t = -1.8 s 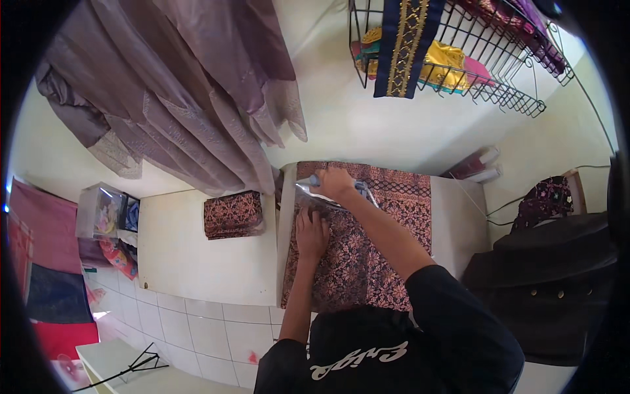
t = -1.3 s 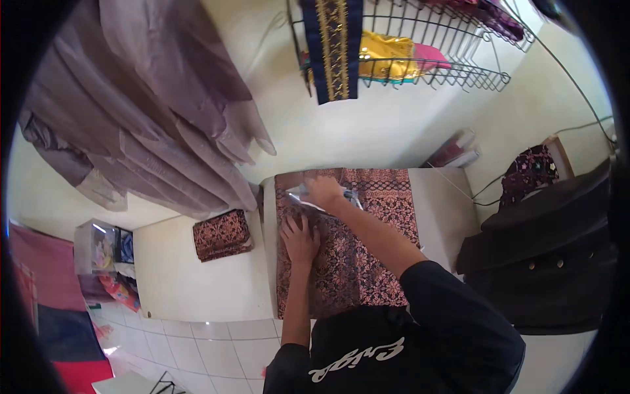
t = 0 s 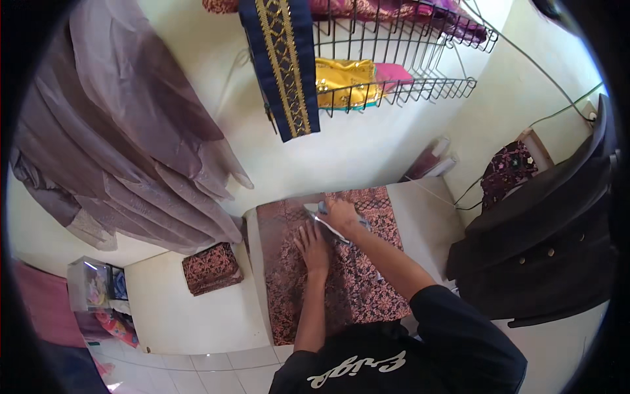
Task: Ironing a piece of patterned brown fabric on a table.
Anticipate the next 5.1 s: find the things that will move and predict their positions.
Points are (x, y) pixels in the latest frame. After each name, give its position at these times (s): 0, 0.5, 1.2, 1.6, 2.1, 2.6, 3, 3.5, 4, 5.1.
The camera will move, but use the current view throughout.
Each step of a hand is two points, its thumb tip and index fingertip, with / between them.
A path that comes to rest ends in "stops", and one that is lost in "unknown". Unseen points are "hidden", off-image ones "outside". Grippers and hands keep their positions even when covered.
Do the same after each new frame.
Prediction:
blue and silver electric iron: (335, 222) (348, 229) (370, 235) (372, 228) (373, 217) (382, 218) (387, 234) (394, 237) (390, 237) (357, 235)
left hand: (321, 239)/(311, 222) (336, 240)/(322, 221) (340, 236)/(335, 218) (345, 235)/(346, 216) (342, 237)/(343, 215) (348, 236)/(344, 215) (365, 241)/(355, 218) (366, 249)/(352, 219) (348, 241)/(339, 224) (325, 254)/(299, 228)
right hand: (317, 214)/(328, 201) (333, 217)/(347, 211) (362, 224)/(375, 219) (362, 216)/(376, 213) (363, 205)/(376, 199) (376, 202)/(388, 203) (381, 219)/(393, 219) (383, 230)/(392, 221) (383, 235)/(390, 223) (346, 235)/(353, 223)

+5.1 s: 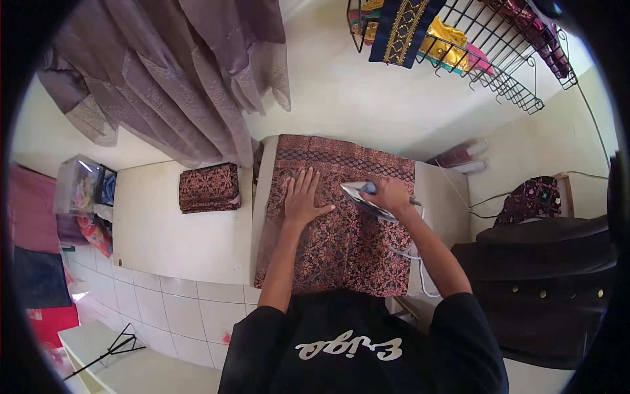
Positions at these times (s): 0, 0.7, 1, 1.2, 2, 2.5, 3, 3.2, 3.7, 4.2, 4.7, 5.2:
blue and silver electric iron: (373, 199) (336, 192) (323, 191) (312, 187) (299, 212) (302, 218) (314, 210) (309, 189) (314, 205) (318, 206) (306, 205) (303, 212)
left hand: (334, 207)/(317, 172) (312, 209)/(286, 177) (305, 210)/(273, 183) (297, 211)/(274, 183) (279, 183)/(279, 172) (282, 184)/(280, 171) (287, 214)/(276, 195) (302, 222)/(289, 200) (298, 212)/(289, 197) (299, 214)/(287, 193) (288, 207)/(283, 196) (285, 209)/(278, 197)
right hand: (362, 194)/(372, 186) (320, 187)/(330, 171) (308, 186)/(319, 171) (297, 183)/(310, 169) (283, 212)/(294, 199) (290, 220)/(299, 206) (293, 211)/(304, 198) (293, 183)/(306, 173) (299, 195)/(316, 198) (303, 193)/(317, 194) (293, 195)/(307, 194) (285, 198)/(302, 199)

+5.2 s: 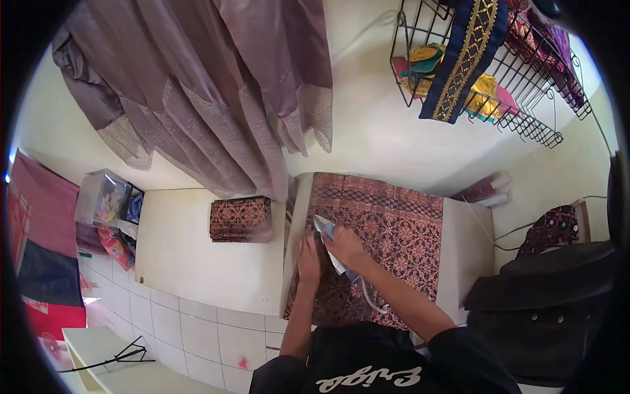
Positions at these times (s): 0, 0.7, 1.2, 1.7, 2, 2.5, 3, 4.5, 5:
blue and silver electric iron: (338, 247) (361, 238) (376, 240) (387, 243) (403, 251) (418, 253) (427, 253) (439, 260) (439, 260)
left hand: (319, 244)/(312, 231) (333, 245)/(333, 226) (345, 241)/(346, 222) (363, 242)/(365, 225) (366, 243)/(366, 225) (394, 241)/(397, 229) (404, 244)/(409, 228) (403, 244)/(406, 226) (430, 313)/(428, 303)
right hand: (321, 233)/(337, 234) (349, 227)/(363, 230) (366, 227)/(377, 231) (378, 231)/(390, 237) (398, 234)/(408, 241) (412, 237)/(421, 245) (424, 236)/(430, 246) (437, 305)/(443, 298) (433, 306)/(437, 304)

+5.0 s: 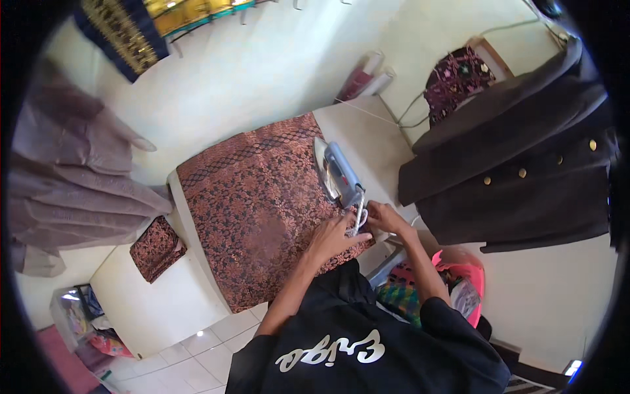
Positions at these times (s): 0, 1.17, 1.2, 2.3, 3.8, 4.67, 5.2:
blue and silver electric iron: (338, 172) (338, 172) (338, 172) (337, 185) (358, 221) (330, 180) (331, 196)
left hand: (360, 230)/(353, 221) (361, 234)/(357, 230) (362, 233)/(359, 230) (314, 194)/(314, 185) (320, 189)/(315, 170) (316, 192)/(308, 173) (300, 192)/(290, 172)
right hand: (366, 218)/(370, 214) (387, 233)/(389, 228) (387, 233)/(389, 228) (334, 179)/(343, 168) (362, 215)/(364, 214) (329, 168)/(337, 168) (330, 187)/(336, 183)

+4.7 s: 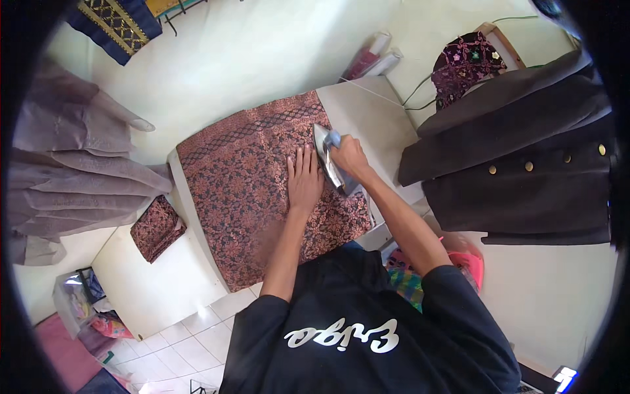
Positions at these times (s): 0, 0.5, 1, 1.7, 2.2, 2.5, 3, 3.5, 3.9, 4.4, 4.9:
blue and silver electric iron: (335, 159) (335, 175) (334, 193) (305, 201) (313, 207) (308, 201) (289, 181) (286, 169) (279, 163) (255, 171) (247, 173)
left hand: (320, 170)/(312, 151) (304, 170)/(294, 149) (289, 167)/(283, 152) (269, 214)/(259, 195) (264, 215)/(255, 197) (266, 215)/(256, 197) (275, 204)/(258, 192) (276, 204)/(255, 190) (267, 205)/(240, 193) (256, 202)/(234, 190) (246, 210)/(224, 198)
right hand: (334, 147)/(342, 147) (334, 166)/(341, 162) (337, 192)/(336, 186) (309, 207)/(309, 200) (306, 223)/(317, 204) (294, 209)/(312, 195) (276, 178)/(297, 166) (273, 168)/(293, 155) (265, 161)/(286, 149) (240, 173)/(257, 153) (234, 177)/(250, 155)

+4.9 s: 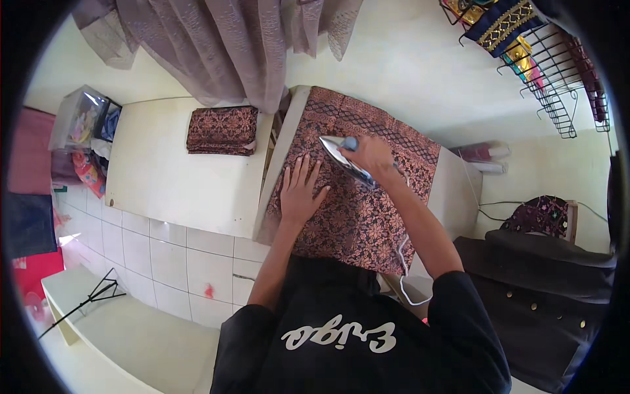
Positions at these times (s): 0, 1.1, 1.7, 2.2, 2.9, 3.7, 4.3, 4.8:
blue and silver electric iron: (349, 159) (321, 152) (321, 186) (313, 202) (368, 187) (427, 200) (459, 204) (448, 221)
left hand: (327, 186)/(318, 162) (296, 190)/(289, 169) (297, 160)/(295, 152) (302, 161)/(301, 152) (333, 181)/(329, 159) (383, 203)/(388, 190) (411, 212)/(423, 203) (390, 211)/(397, 199)
right hand: (341, 152)/(362, 147) (308, 147)/(333, 138) (305, 184)/(326, 172) (301, 205)/(319, 193) (364, 177)/(382, 179) (434, 190)/(438, 199) (468, 211)/(457, 216) (451, 231)/(449, 231)

